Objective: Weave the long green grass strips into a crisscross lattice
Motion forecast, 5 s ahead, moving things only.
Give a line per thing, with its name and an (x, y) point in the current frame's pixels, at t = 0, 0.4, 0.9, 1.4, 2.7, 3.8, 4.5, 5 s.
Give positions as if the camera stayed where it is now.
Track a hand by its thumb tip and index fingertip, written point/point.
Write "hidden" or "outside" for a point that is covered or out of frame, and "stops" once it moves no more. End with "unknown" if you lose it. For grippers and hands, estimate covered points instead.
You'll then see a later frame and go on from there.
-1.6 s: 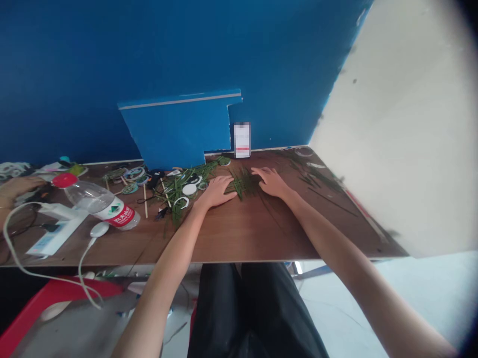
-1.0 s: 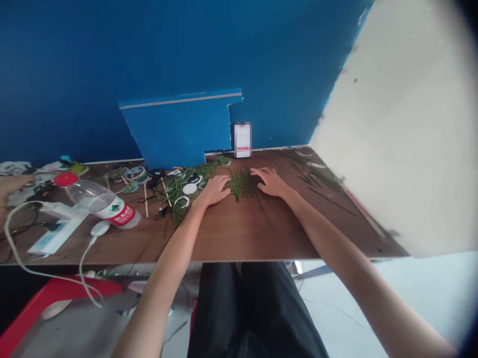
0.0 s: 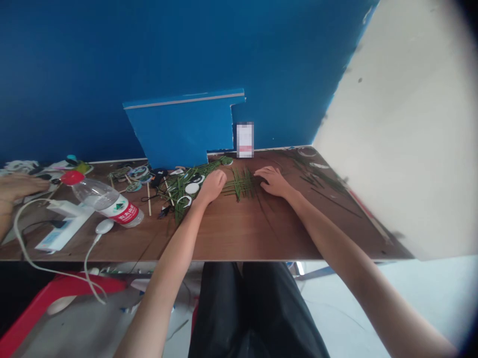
left hand: (224, 177)/(227, 181) (212, 173)/(212, 170) (234, 193)/(234, 181) (236, 193)/(236, 179) (246, 190)/(243, 179) (240, 190)/(241, 180) (245, 192)/(239, 177) (245, 188)/(240, 177)
right hand: (263, 183)/(253, 176) (264, 183)/(253, 175) (262, 186)/(251, 171) (261, 186)/(251, 172) (249, 186)/(247, 178) stops

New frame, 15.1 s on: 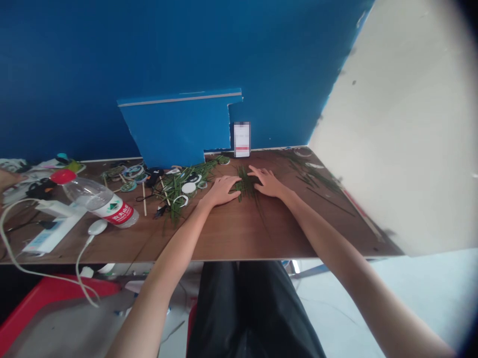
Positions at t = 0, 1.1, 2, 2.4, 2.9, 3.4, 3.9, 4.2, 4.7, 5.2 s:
left hand: (239, 192)/(242, 179) (242, 193)/(242, 179) (241, 191)/(242, 178) (242, 191)/(242, 179) (243, 192)/(242, 180) (243, 191)/(243, 180) (245, 192)/(246, 179) (246, 193)/(246, 180) (241, 186)/(241, 175) (236, 180)/(239, 176)

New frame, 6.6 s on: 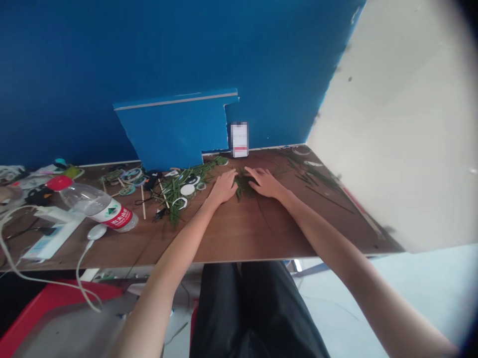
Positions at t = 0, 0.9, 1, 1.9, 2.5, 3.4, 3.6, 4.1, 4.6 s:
right hand: (250, 183)/(244, 167) (249, 184)/(243, 169) (249, 184)/(243, 170) (249, 184)/(242, 169) (248, 191)/(241, 194) (248, 190)/(241, 191) (247, 186)/(239, 185) stops

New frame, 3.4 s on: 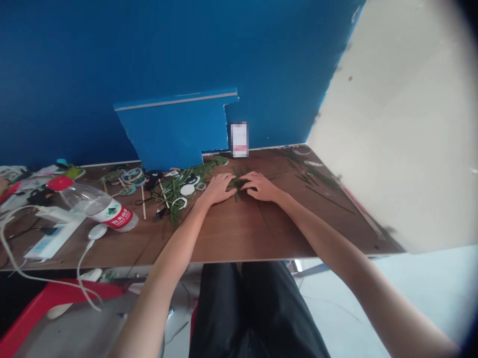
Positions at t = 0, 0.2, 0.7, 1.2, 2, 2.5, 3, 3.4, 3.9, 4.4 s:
long green grass strip: hidden hidden hidden hidden hidden hidden (252, 179) (259, 177) (269, 177) (269, 178)
right hand: (248, 190)/(241, 191) (247, 186)/(239, 185) (245, 187)/(239, 184) (245, 187)/(238, 182) (245, 186)/(239, 183) (245, 186)/(239, 182) (258, 177)/(250, 173) (268, 172)/(261, 169) (282, 168)/(281, 165) (279, 169)/(279, 168)

